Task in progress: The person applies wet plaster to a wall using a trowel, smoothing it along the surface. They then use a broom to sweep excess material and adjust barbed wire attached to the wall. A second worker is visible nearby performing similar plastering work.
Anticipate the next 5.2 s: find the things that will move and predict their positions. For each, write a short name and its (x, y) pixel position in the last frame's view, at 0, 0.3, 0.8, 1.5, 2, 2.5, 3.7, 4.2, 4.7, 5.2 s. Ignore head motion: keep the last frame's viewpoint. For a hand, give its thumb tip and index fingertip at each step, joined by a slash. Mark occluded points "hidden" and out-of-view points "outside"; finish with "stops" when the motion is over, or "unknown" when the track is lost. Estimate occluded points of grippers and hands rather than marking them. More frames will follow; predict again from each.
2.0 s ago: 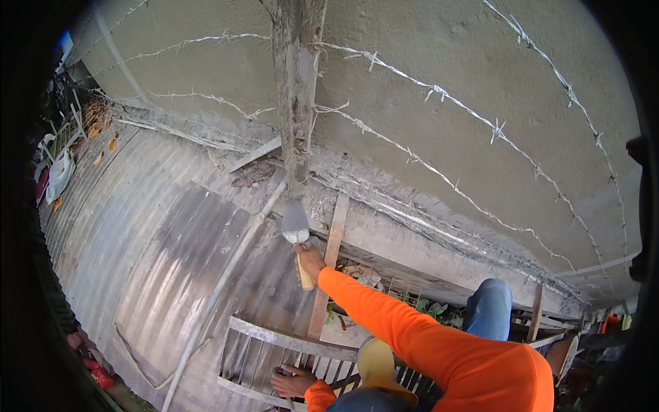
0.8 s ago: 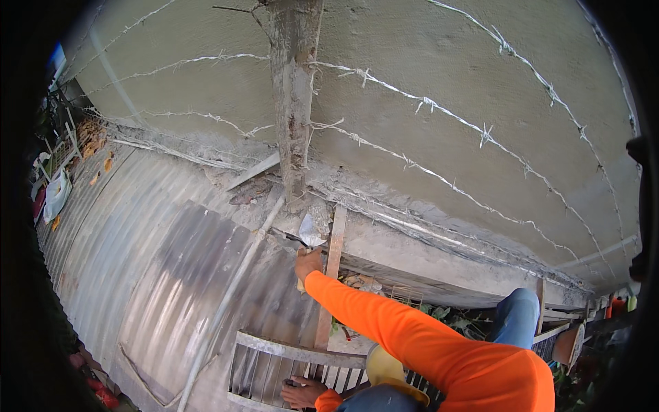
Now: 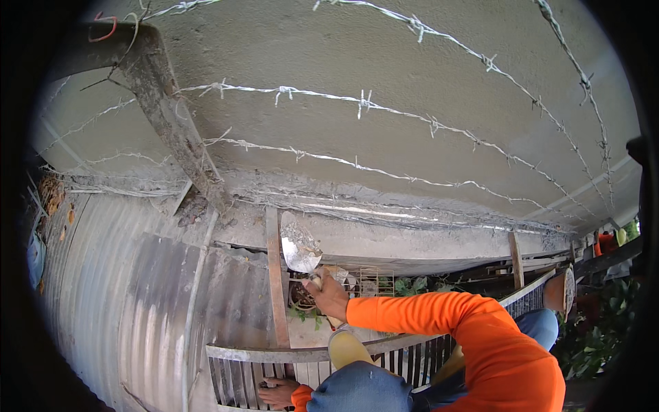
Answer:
steel trowel with wooden handle: (307, 264) (398, 268) (531, 278) (555, 290) (472, 295) (275, 271) (246, 256) (258, 249) (255, 262) (257, 244)
thin metal chisel: (268, 384) hidden hidden hidden hidden (225, 353) stops
left hand: (272, 370)/(263, 378) (280, 350)/(268, 354) (374, 269)/(361, 266) (294, 280)/(284, 281) (228, 342)/(220, 348) (225, 344)/(221, 356) stops
right hand: (306, 283)/(318, 277) (401, 287)/(405, 279) (530, 281)/(526, 287) (558, 293)/(555, 298) (444, 274)/(439, 273) (275, 265)/(280, 275) (244, 247)/(246, 256) (255, 248)/(256, 254) (250, 269)/(260, 269) (246, 248)/(263, 252)

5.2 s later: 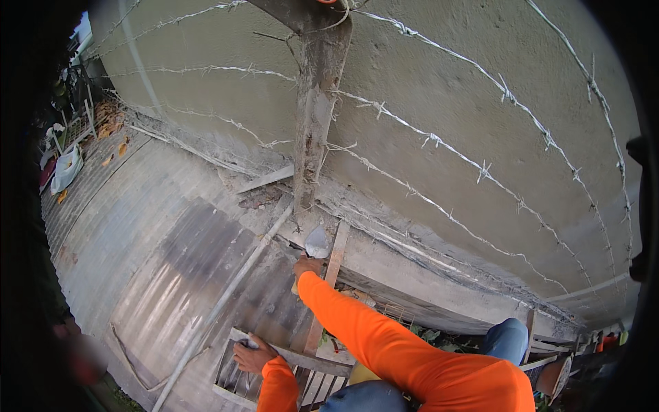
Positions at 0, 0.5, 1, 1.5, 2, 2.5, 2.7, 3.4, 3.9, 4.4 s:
steel trowel with wooden handle: (315, 251) (315, 249) (314, 249) (338, 277) (486, 325) (565, 373) (541, 373) (308, 260) (311, 255) (307, 246)
left hand: (250, 334)/(243, 345) (250, 334)/(243, 345) (250, 334)/(243, 345) (245, 332)/(233, 342) (323, 317)/(301, 309) (446, 311)/(428, 301) (403, 300)/(383, 294) (245, 331)/(237, 344) (250, 333)/(241, 346) (249, 332)/(243, 346)
right hand: (303, 251)/(316, 260) (302, 251)/(318, 261) (302, 254)/(315, 263) (332, 288)/(342, 289) (483, 333)/(480, 338) (564, 371)/(557, 379) (540, 373)/(538, 378) (310, 260)/(310, 267) (313, 249)/(311, 256) (310, 244)/(305, 251)

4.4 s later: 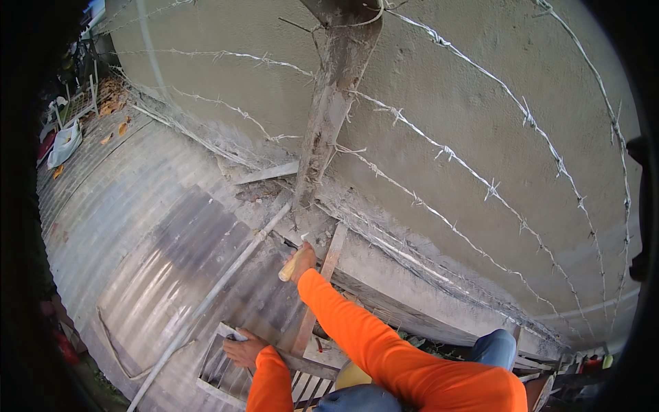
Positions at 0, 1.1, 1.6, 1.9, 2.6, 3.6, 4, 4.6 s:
steel trowel with wooden handle: (302, 245) (309, 248) (306, 253) (312, 272) (488, 353) (513, 386) (467, 356) (301, 266)
thin metal chisel: (236, 337) (236, 337) (236, 337) (233, 335) hidden hidden hidden (251, 336)
left hand: (237, 328)/(229, 342) (236, 328)/(228, 342) (236, 327)/(226, 342) (235, 327)/(223, 340) (335, 315)/(317, 309) (440, 328)/(430, 316) (280, 321)/(264, 319) (257, 331)/(245, 332)
right hand: (305, 243)/(299, 250) (284, 258)/(303, 255) (288, 259)/(310, 266) (299, 284)/(316, 282) (482, 366)/(482, 366) (515, 391)/(511, 393) (466, 366)/(466, 366) (299, 271)/(301, 275)

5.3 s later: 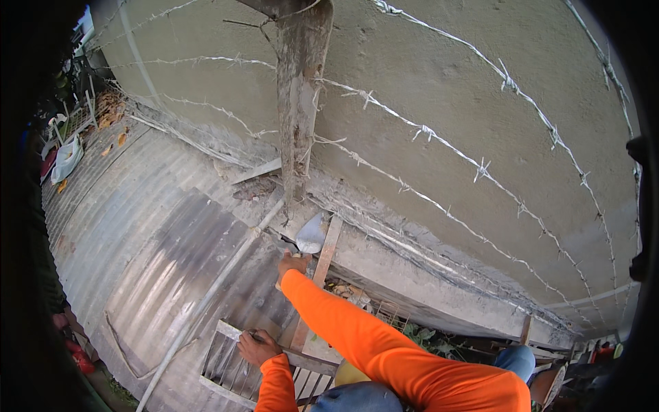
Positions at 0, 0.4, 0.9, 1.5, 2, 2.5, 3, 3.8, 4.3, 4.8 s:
steel trowel with wooden handle: (307, 246) (301, 257) (361, 281) (416, 304) (470, 352) (533, 396) (553, 390) stops
green broom with blue handle: (520, 408) (520, 408) (520, 408) (520, 408) (520, 408) (520, 408) (520, 408) outside hidden (567, 371)
thin metal chisel: (255, 337) (254, 338) (251, 336) (239, 329) hidden hidden hidden hidden hidden hidden
left hand: (257, 331)/(252, 334) (258, 331)/(253, 335) (256, 330)/(250, 333) (245, 326)/(235, 326) (356, 304)/(347, 296) (493, 328)/(492, 326) (474, 336)/(471, 334) (467, 313)/(463, 315) (398, 309)/(390, 301) (347, 340)/(342, 336)
right hand: (286, 251)/(306, 258) (285, 267)/(299, 270) (362, 286)/(361, 291) (410, 309)/(413, 307) (465, 365)/(468, 361) (527, 393)/(523, 399) (549, 397)/(548, 398) outside unknown

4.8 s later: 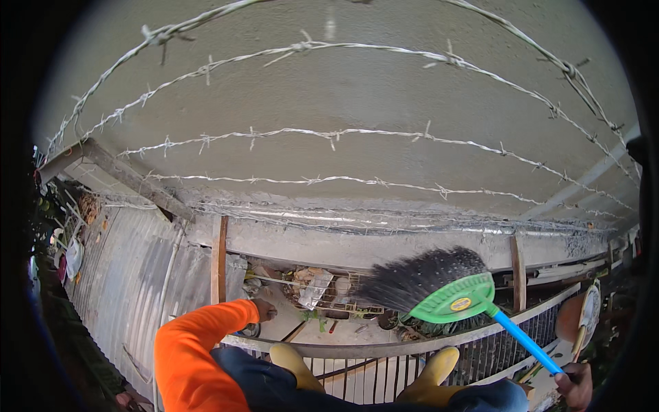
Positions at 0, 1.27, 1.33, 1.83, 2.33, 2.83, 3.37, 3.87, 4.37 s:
green broom with blue handle: (525, 342) (296, 268) (294, 263) (284, 266) (291, 298) (281, 298) (288, 294) (263, 294) (302, 299)
left hand: (273, 317)/(271, 314) (288, 336)/(286, 334) (294, 333)/(293, 331) (296, 337)/(296, 335) (327, 374)/(329, 367) (337, 372)/(339, 367) (336, 368)/(337, 365) (333, 370)/(337, 367) (333, 372)/(334, 369)
right hand: (544, 367)/(543, 365) (346, 261)/(337, 251) (332, 258)/(322, 248) (324, 269)/(319, 254) (331, 300)/(314, 290) (318, 300)/(294, 296) (320, 300)/(307, 292) (275, 301)/(264, 293) (347, 312)/(335, 302)

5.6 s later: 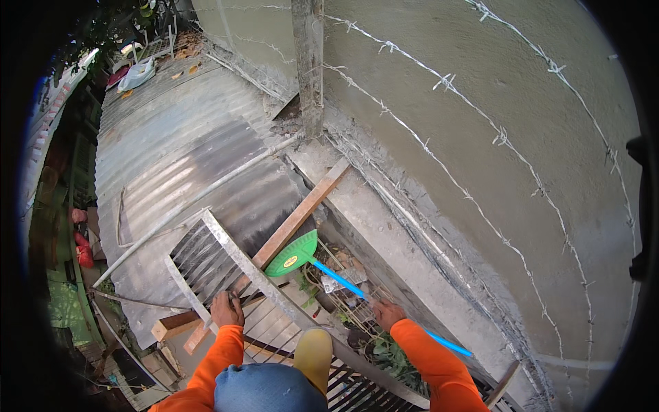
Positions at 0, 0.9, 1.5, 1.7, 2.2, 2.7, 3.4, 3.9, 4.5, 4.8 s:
green broom with blue handle: (355, 290) (386, 304) (420, 328) (436, 303) (449, 344) (457, 380) (447, 354) (447, 337) (453, 386) (467, 388)
thin metal chisel: (231, 300) (228, 299) (226, 298) (226, 299) (270, 247) (357, 260) (377, 239) (378, 245) (379, 251) (390, 255)
left hand: (235, 297)/(231, 298) (233, 296)/(228, 297) (231, 297)/(228, 296) (229, 294)/(226, 294) (280, 242)/(275, 242) (384, 236)/(386, 238) (392, 223)/(396, 216) (391, 216)/(398, 215) (400, 227)/(403, 214) (408, 229)/(406, 210)
right hand: (377, 310)/(374, 302) (398, 323)/(395, 310) (440, 352)/(433, 334) (447, 327)/(443, 308) (464, 375)/(464, 356) (470, 411)/(474, 395) (453, 378)/(454, 362) (454, 358)/(451, 340) outside/(462, 398) (467, 406)/(471, 394)

